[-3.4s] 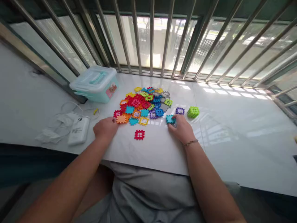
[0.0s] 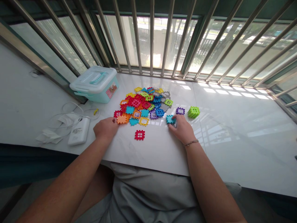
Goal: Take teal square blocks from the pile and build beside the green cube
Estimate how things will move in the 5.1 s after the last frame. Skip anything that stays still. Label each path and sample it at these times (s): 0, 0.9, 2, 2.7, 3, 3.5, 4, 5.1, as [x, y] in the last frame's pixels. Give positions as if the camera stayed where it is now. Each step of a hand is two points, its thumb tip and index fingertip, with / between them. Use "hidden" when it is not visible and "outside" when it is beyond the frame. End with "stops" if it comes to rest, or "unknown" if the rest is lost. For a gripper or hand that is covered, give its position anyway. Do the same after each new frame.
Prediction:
stack of teal square blocks: [171, 120] [170, 120] [171, 120] [171, 120] [171, 120] [171, 120] [179, 121] [180, 121]
right hand: [170, 124]/[172, 120] [170, 124]/[172, 119] [170, 124]/[173, 119] [170, 124]/[173, 119] [170, 125]/[175, 118] [170, 125]/[175, 119] [178, 124]/[183, 122] [140, 115]/[144, 110]

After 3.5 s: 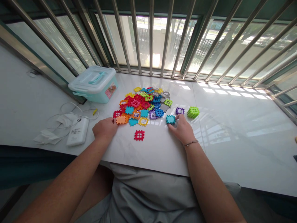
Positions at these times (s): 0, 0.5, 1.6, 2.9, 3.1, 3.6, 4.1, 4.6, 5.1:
stack of teal square blocks: [171, 120] [179, 121] stops
teal square block: [144, 113] [144, 113] [143, 112] [156, 135] stops
grey pillow: [155, 190] [155, 190] [155, 190] [155, 190] [155, 190] [155, 190] [155, 190] [162, 197] [162, 208]
left hand: [114, 122]/[113, 124] [114, 121]/[113, 124] [114, 120]/[115, 123] [114, 121]/[115, 123] [114, 120]/[115, 123] [111, 151]/[107, 162] [122, 181]/[119, 181] [124, 181]/[122, 174] [124, 185]/[122, 179]
right hand: [169, 125]/[175, 119] [177, 124]/[183, 122] [139, 115]/[143, 110] [159, 149]/[158, 142] [165, 154]/[166, 146] [169, 156]/[166, 154] [169, 156]/[166, 154] [169, 156]/[167, 153] [167, 183]/[170, 182]

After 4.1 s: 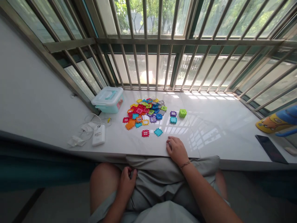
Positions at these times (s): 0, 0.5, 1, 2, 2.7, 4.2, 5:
teal square block: [158, 132] [158, 132] [158, 132] [158, 132] [158, 132] [165, 129] [172, 118]
grey pillow: [167, 178] [167, 179] [168, 183] [193, 196] [193, 185] [180, 161] [180, 161]
left hand: [135, 170]/[132, 172] [137, 171]/[133, 168] [138, 172]/[134, 170] [147, 181]/[148, 174] [147, 181]/[143, 167] [161, 140]/[160, 144] [161, 138]/[161, 139]
right hand: [168, 144]/[166, 143] [168, 144]/[167, 143] [169, 163]/[172, 162] [188, 183]/[194, 183] [200, 191]/[202, 186] [166, 133]/[166, 125] [172, 122]/[176, 119]

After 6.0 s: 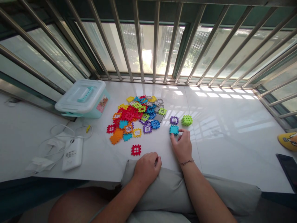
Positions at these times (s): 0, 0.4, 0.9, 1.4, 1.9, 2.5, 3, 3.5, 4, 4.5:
teal square block: [128, 136] [128, 136] [129, 136] [127, 139] [141, 141] [164, 147] [162, 148] [175, 129] stops
left hand: [158, 158]/[157, 163] [136, 142]/[137, 140] [127, 142]/[127, 143] [127, 145]/[126, 145] [137, 152]/[138, 151] [157, 158]/[157, 159] [156, 155]/[156, 154] [156, 153]/[155, 155] stops
right hand: [173, 134]/[179, 131] [174, 136]/[179, 133] [171, 141]/[173, 139] [169, 143]/[169, 142] [166, 145]/[167, 143] [167, 147]/[168, 146] [161, 154]/[163, 146] [172, 133]/[181, 129] [171, 133]/[179, 128] [171, 133]/[178, 128]

